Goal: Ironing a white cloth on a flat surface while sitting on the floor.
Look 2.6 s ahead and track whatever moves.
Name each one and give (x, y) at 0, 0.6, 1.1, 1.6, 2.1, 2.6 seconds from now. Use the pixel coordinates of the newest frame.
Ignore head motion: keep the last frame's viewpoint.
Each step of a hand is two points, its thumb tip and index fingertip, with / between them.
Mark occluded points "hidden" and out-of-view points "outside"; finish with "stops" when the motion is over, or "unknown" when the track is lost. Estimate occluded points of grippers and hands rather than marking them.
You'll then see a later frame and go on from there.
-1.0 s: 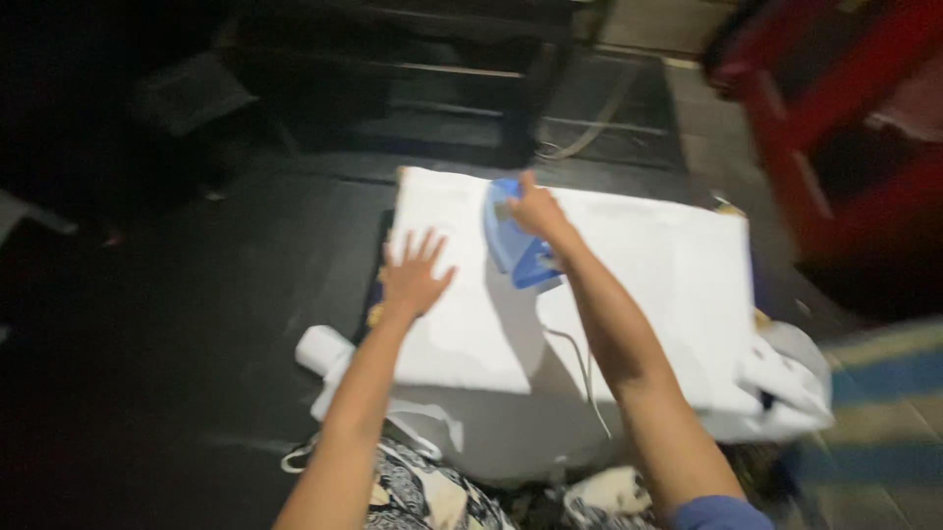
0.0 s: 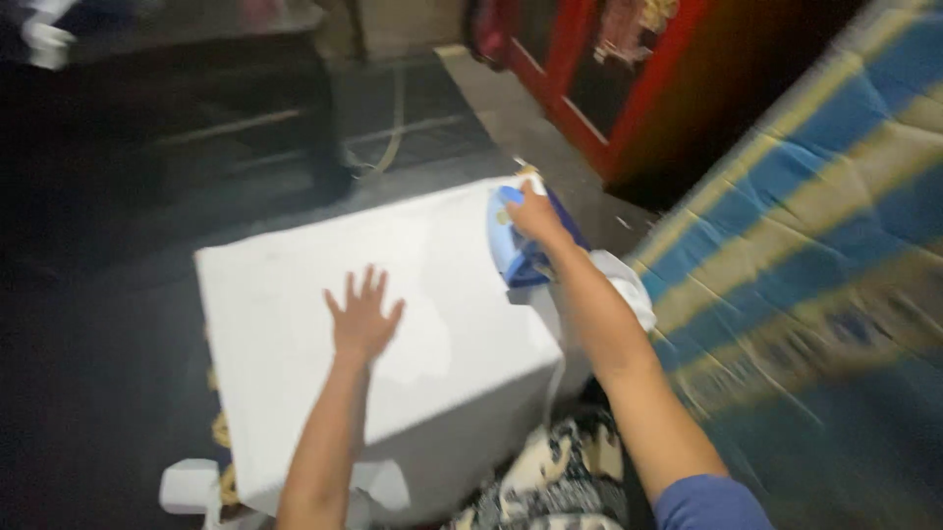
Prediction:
blue clothes iron: (520, 238) (507, 241) (512, 345) (544, 199) (548, 259) (515, 325)
left hand: (400, 306)/(380, 273) (395, 303)/(381, 276) (404, 311)/(388, 279) (417, 295)/(400, 264) (415, 303)/(399, 271) (409, 309)/(394, 279)
right hand: (510, 205)/(523, 188) (503, 208)/(517, 191) (505, 312)/(516, 288) (549, 165)/(560, 152) (548, 221)/(562, 205) (504, 288)/(512, 269)

